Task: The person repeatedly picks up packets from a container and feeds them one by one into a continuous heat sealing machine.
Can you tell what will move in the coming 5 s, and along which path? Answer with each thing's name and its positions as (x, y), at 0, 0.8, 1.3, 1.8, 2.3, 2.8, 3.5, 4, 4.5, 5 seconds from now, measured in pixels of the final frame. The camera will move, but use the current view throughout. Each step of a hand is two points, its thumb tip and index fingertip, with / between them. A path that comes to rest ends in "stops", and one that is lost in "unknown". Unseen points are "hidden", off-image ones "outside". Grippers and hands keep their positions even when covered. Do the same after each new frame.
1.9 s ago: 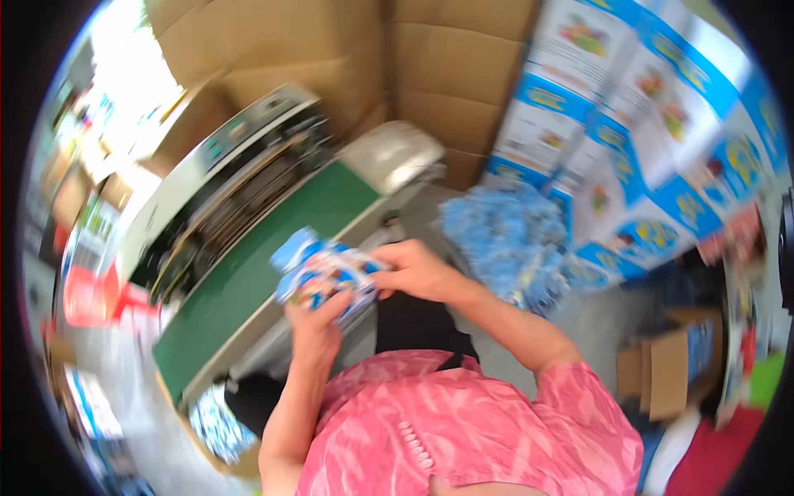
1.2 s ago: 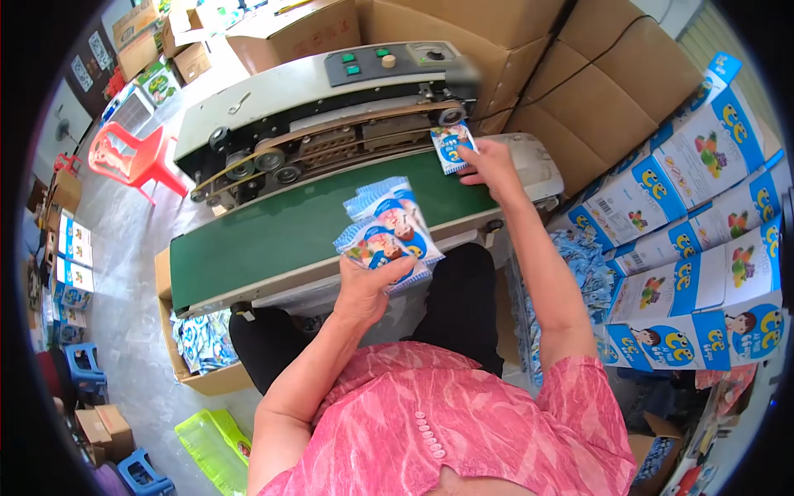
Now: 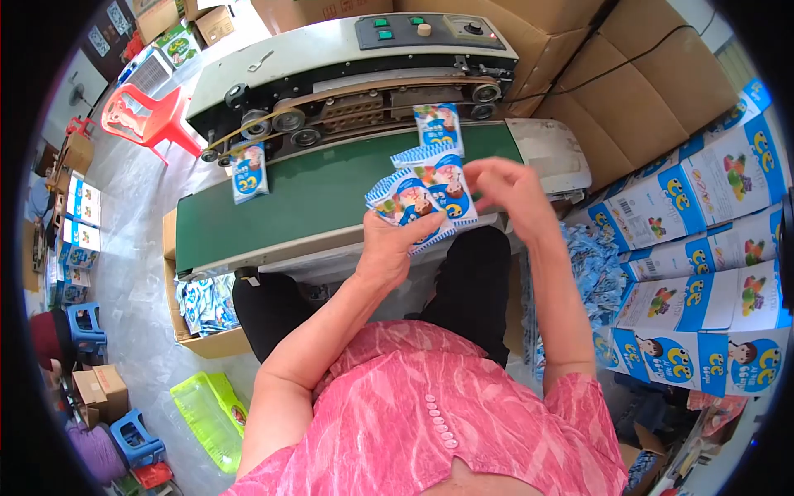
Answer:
bunch of blue and white packets: (422, 198) (426, 187) (425, 197) (424, 207) (418, 200) (437, 194) (423, 188) (422, 196) hidden hidden
blue and white snack packet: hidden (507, 155) (461, 126) (461, 126) (461, 126) (461, 126) hidden hidden hidden hidden
blue and white snack packet: hidden (448, 172) (485, 146) (508, 129) (418, 134) (418, 134) (418, 134) hidden hidden hidden
blue and white snack packet: hidden hidden hidden hidden hidden (471, 181) (482, 124) (374, 136) stops
blue and white snack packet: hidden hidden hidden hidden hidden hidden (449, 170) (517, 131) (431, 127) (431, 127)
blue and white snack packet: hidden hidden hidden hidden hidden hidden hidden (417, 187) (427, 189) (510, 115)
right hand: (475, 173)/(465, 173) (511, 167)/(509, 164) (492, 138)/(490, 134) (511, 126)/(506, 128) (457, 194)/(448, 191) (486, 190)/(478, 191) (505, 119)/(503, 122) (516, 138)/(511, 137) (459, 193)/(452, 189) (503, 123)/(500, 122)

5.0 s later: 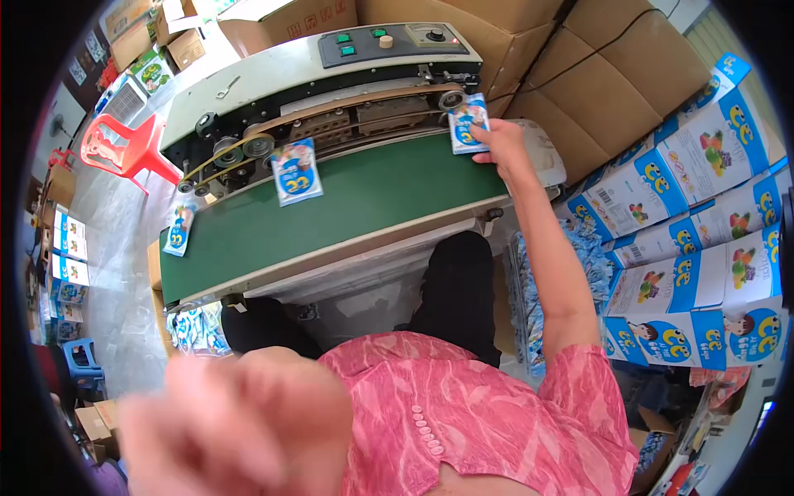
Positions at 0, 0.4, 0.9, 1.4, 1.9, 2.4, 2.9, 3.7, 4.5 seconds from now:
blue and white snack packet: (469, 124) (486, 211) (486, 211) (486, 211) hidden hidden hidden hidden hidden
bunch of blue and white packets: hidden hidden hidden hidden hidden (584, 339) (570, 319) (568, 290) (545, 287)
right hand: (471, 128)/(469, 127) (568, 217)/(564, 218) (574, 308)/(571, 321) (573, 307)/(572, 322) (565, 308)/(569, 318) (588, 342)/(589, 337) (578, 341)/(579, 319) (574, 319)/(581, 302) (564, 310)/(568, 295)

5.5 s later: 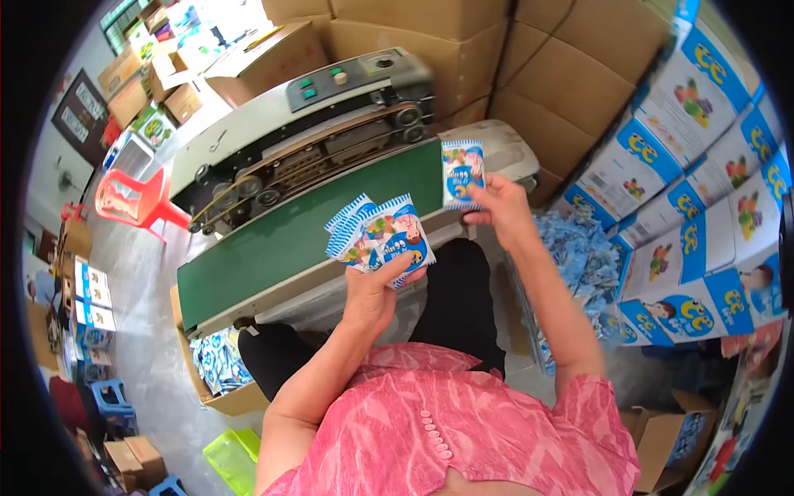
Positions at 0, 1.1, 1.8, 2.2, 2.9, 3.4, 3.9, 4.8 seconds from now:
bunch of blue and white packets: (378, 238) (357, 228) (347, 221) (344, 218) (344, 211) (346, 216) (343, 215) hidden
blue and white snack packet: (463, 174) (294, 190) (294, 190) (294, 190) hidden hidden hidden hidden
blue and white snack packet: hidden (399, 184) (358, 158) (358, 158) (358, 158) (358, 158) hidden hidden
blue and white snack packet: hidden (365, 227) (356, 218) (410, 172) (344, 162) (344, 162) (344, 162) hidden
blue and white snack packet: hidden hidden hidden (350, 212) (357, 201) (417, 142) (321, 173) (321, 173)
blue and white snack packet: hidden hidden hidden hidden hidden hidden (365, 205) (375, 156)
blue and white snack packet: hidden hidden hidden hidden hidden hidden (313, 214) (332, 207)
left hand: (411, 256)/(396, 229) (380, 245)/(374, 218) (366, 234)/(362, 211) (364, 228)/(359, 207) (366, 219)/(356, 200) (361, 218)/(354, 204) (350, 215)/(350, 203) (356, 213)/(358, 200)
right hand: (470, 187)/(469, 180) (410, 201)/(404, 194) (387, 212)/(381, 205) (427, 182)/(421, 176) (384, 204)/(382, 201) (426, 139)/(430, 142) (380, 209)/(378, 202) (397, 184)/(394, 182)

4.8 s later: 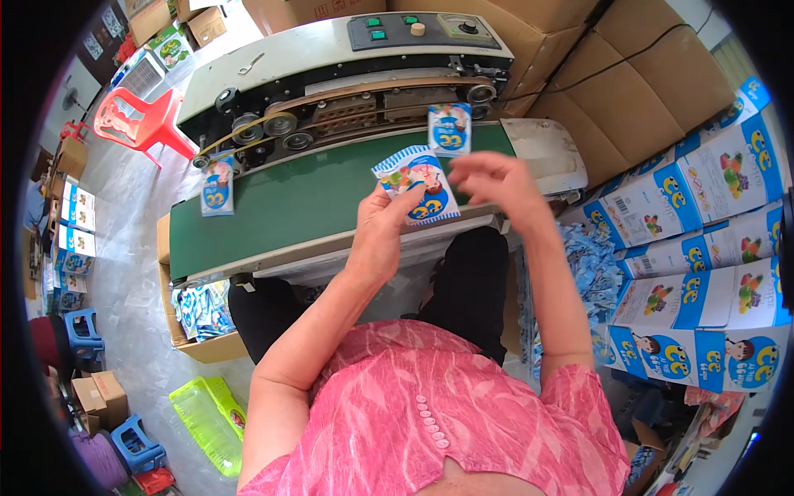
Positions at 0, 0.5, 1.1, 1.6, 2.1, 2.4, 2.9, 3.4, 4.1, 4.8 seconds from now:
blue and white snack packet: (418, 186) (509, 121) (466, 173) (466, 173) (466, 173) hidden hidden hidden hidden hidden
bunch of blue and white packets: hidden hidden hidden hidden (550, 351) (567, 366) (570, 360) (552, 295) (493, 266) (405, 234)
blue and white snack packet: hidden hidden hidden hidden hidden (561, 337) (561, 337) (560, 337) (594, 320) (489, 125)
left hand: (421, 190)/(424, 174) (454, 222)/(447, 190) (495, 264)/(499, 237) (524, 299)/(530, 278) (522, 303)/(529, 286) (534, 323)/(543, 311) (555, 359)/(574, 333) (551, 330)/(559, 301) (502, 301)/(505, 265) (434, 272)/(425, 230)
right hand: (468, 168)/(461, 163) (507, 128)/(504, 130) (577, 318)/(581, 330) (552, 318)/(569, 327) (558, 346)/(561, 341) (575, 365)/(574, 355) (586, 359)/(579, 342) (564, 338)/(565, 350) (586, 324)/(591, 323) (492, 127)/(496, 120)

